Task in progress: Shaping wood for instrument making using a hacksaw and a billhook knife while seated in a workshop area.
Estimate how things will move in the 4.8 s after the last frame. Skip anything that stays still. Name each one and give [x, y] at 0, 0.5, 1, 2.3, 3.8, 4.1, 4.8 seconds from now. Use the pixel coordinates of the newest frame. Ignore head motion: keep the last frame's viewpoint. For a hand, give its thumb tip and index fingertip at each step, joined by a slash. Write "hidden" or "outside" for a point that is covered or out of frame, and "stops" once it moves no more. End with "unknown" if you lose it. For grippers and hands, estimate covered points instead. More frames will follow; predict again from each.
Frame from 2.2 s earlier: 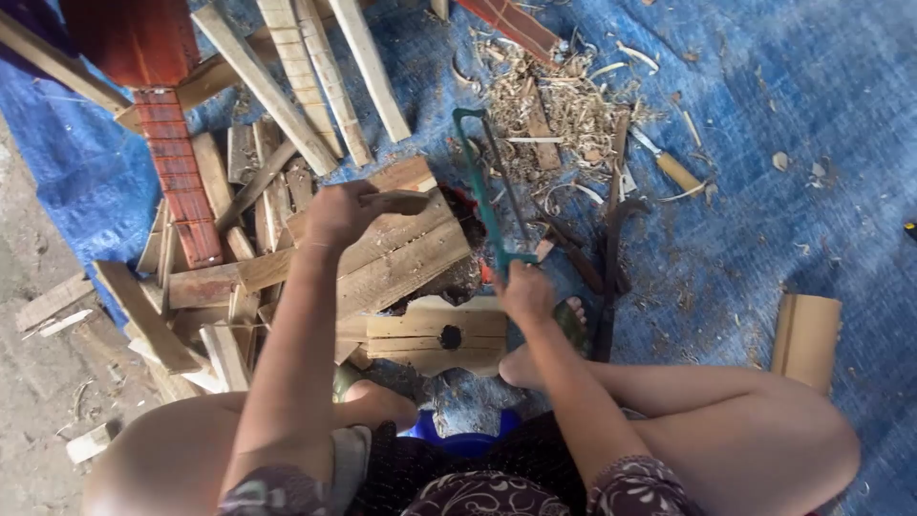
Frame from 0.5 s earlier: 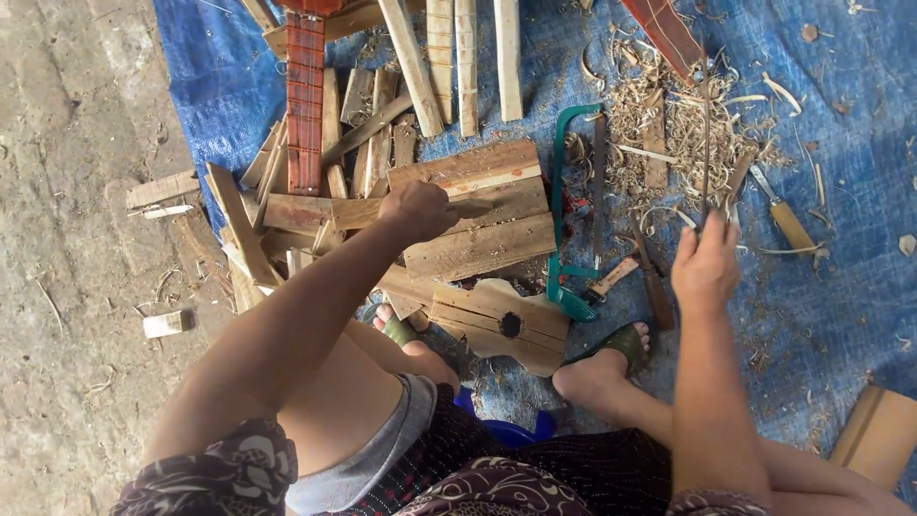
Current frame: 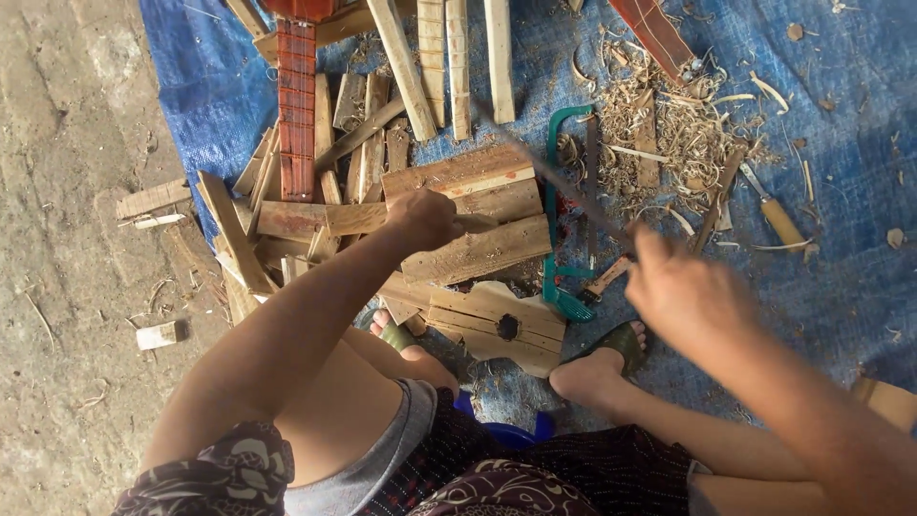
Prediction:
long-handled billhook knife: [602, 218] [506, 277] [501, 281] [485, 200] [504, 174] [489, 198] [497, 195]
short tapered wood piece: [464, 222] [465, 231] [456, 232] [447, 159] [446, 158] [446, 157] [443, 166]
left hand: [466, 226]/[439, 237] [445, 245]/[440, 242] [452, 245]/[439, 243] [446, 163]/[437, 167] [442, 160]/[434, 170] [434, 160]/[426, 167] [420, 168]/[419, 165]
right hand: [640, 265]/[643, 235] [518, 330]/[521, 307] [507, 316]/[514, 307] [487, 214]/[488, 231] [488, 195]/[494, 219] [487, 212]/[492, 232] [492, 207]/[493, 227]

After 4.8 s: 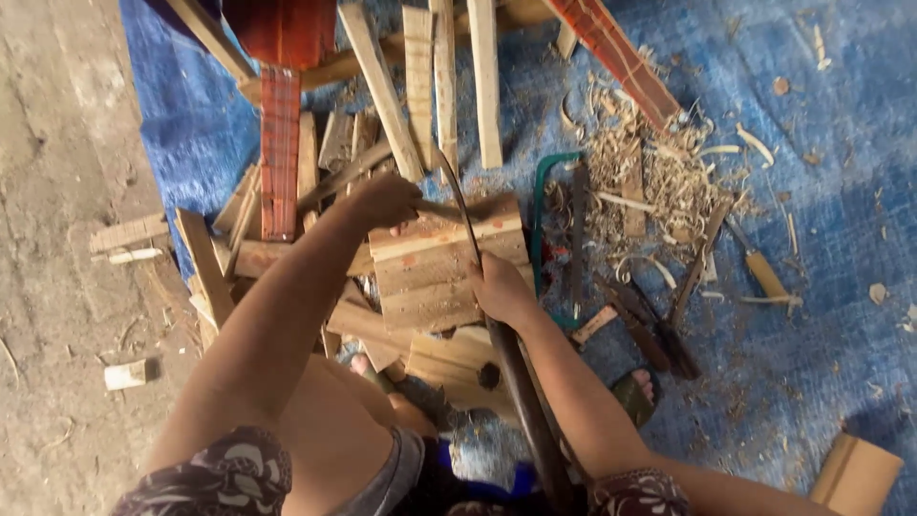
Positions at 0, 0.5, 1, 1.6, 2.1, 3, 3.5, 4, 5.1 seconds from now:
long-handled billhook knife: [476, 254] [479, 258] [462, 255] [482, 256] [489, 251] [464, 255] [473, 249] [485, 247] [466, 303]
short tapered wood piece: [427, 208] [426, 207] [430, 212] [440, 214] [429, 214] [418, 204] [421, 205] [419, 207] [436, 249]
left hand: [404, 210]/[403, 206] [406, 212]/[401, 217] [422, 220]/[416, 230] [433, 216]/[422, 231] [410, 216]/[401, 216] [394, 207]/[389, 212] [400, 204]/[397, 209] [412, 219]/[397, 210] [425, 263]/[416, 258]
right hand: [471, 266]/[472, 284] [469, 266]/[473, 290] [457, 277]/[456, 285] [469, 279]/[459, 269] [484, 267]/[485, 278] [458, 282]/[455, 278] [466, 270]/[458, 267] [478, 257]/[471, 267] [461, 322]/[453, 322]

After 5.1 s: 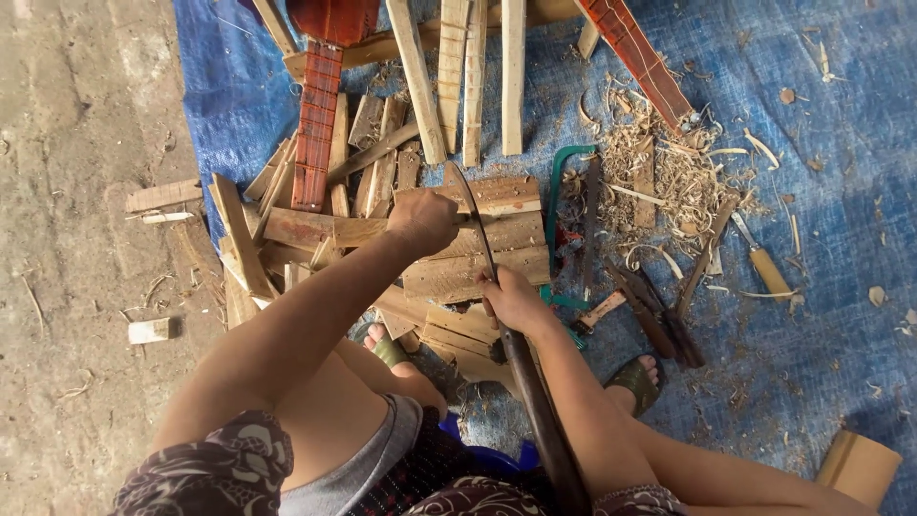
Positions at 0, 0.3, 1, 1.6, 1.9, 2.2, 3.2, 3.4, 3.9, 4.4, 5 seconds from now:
right hand: [485, 283]/[477, 285] [485, 290]/[474, 289] [495, 295]/[484, 295] [484, 294]/[479, 293] [482, 297]/[480, 299] [480, 296]/[478, 327] [490, 290]/[477, 295] [490, 297]/[476, 292] [482, 296]/[468, 295] [478, 297]/[465, 298] [485, 297]/[483, 299]

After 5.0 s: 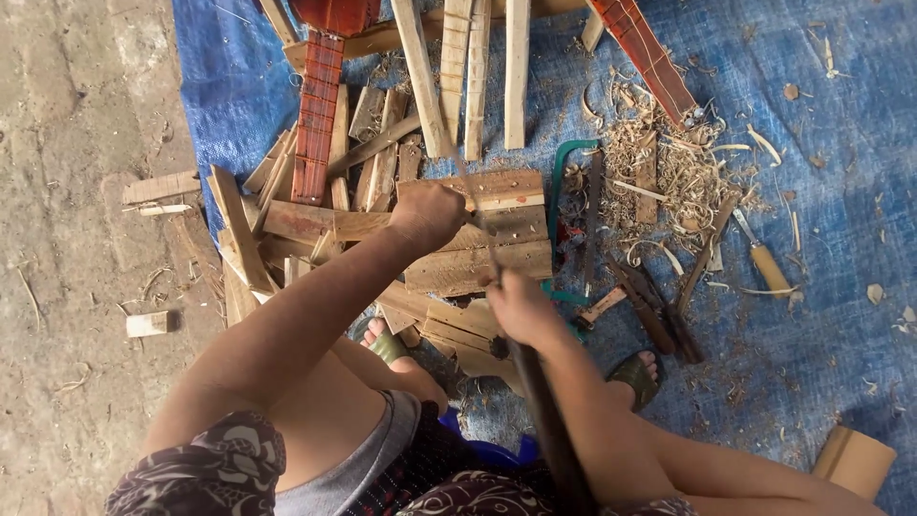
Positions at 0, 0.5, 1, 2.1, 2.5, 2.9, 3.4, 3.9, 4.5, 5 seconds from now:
long-handled billhook knife: [494, 262] [509, 264] [497, 261] [481, 268] [523, 266] [493, 264] [514, 260] [493, 261] [494, 262] [510, 260]
right hand: [488, 294]/[485, 296] [499, 290]/[485, 280] [491, 287]/[484, 306] [475, 292]/[467, 301] [513, 292]/[495, 276] [477, 284]/[481, 316] [506, 294]/[484, 280] [488, 290]/[474, 287] [484, 290]/[468, 288] [505, 291]/[485, 279]

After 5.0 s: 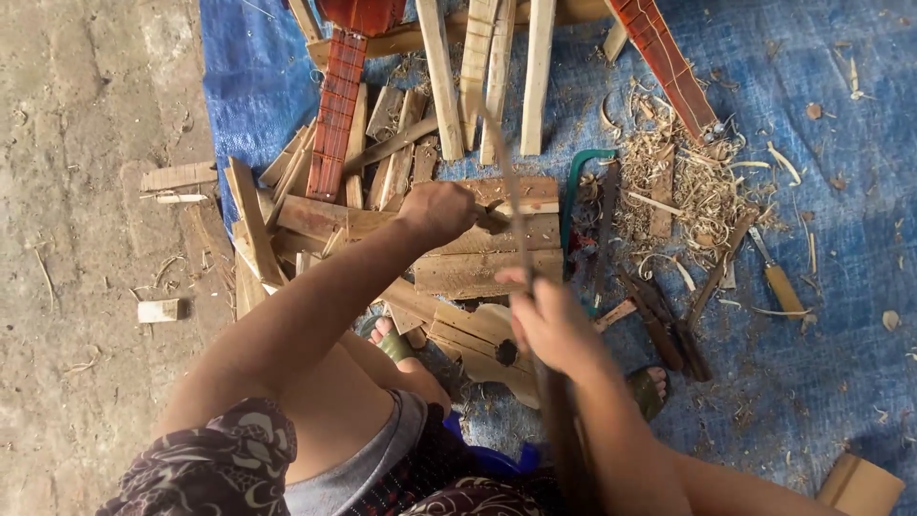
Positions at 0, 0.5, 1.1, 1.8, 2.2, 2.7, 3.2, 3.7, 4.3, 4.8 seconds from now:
long-handled billhook knife: [526, 268] [510, 272] [508, 272] [549, 281] [508, 281] [561, 244] [569, 235] [565, 231] [616, 201] [539, 256]
short tapered wood piece: [483, 216] [477, 215] [481, 215] [485, 218] [479, 222] [531, 137] [545, 169] [541, 171] [601, 90] [509, 178]
left hand: [464, 222]/[453, 222] [459, 213]/[451, 212] [473, 219]/[458, 217] [468, 219]/[458, 221] [473, 214]/[450, 232] [467, 226]/[449, 191] [443, 311]/[434, 270] [452, 304]/[447, 274] [457, 299]/[451, 268] [480, 248]/[461, 201]
right hand: [519, 299]/[499, 285] [495, 296]/[487, 301] [500, 292]/[498, 302] [529, 308]/[505, 290] [496, 301]/[491, 324] [542, 265]/[523, 251] [556, 260]/[545, 256] [554, 246]/[544, 251] [595, 227]/[574, 216] [528, 285]/[516, 277]

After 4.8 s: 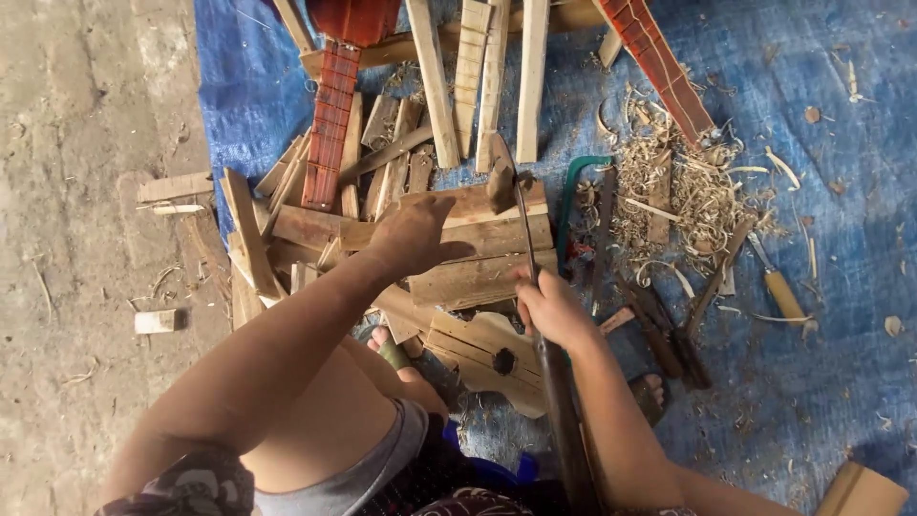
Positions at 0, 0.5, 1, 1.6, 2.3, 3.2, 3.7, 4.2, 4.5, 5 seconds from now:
long-handled billhook knife: [532, 262] [506, 297] [522, 294] [526, 289] [682, 245] [551, 288] [541, 281] [485, 296] [485, 294] [477, 284]
short tapered wood piece: [500, 183] [470, 190] [463, 211] [496, 250] [474, 261] [474, 259] [462, 247] [453, 247] stops
left hand: [471, 254]/[453, 207] [445, 222]/[455, 206] [474, 284]/[490, 265] [514, 319]/[512, 299] [472, 356]/[503, 330] [480, 229]/[493, 256] [476, 258]/[460, 249] [443, 248]/[432, 242] [431, 256]/[423, 258] [421, 251]/[417, 251]
right hand: [520, 291]/[509, 283] [490, 326]/[470, 317] [505, 311]/[479, 314] [532, 298]/[492, 285] [682, 254]/[644, 251] [556, 298]/[529, 256] [526, 306]/[513, 273] [479, 313]/[475, 333] [470, 314]/[478, 329] [473, 304]/[474, 307]

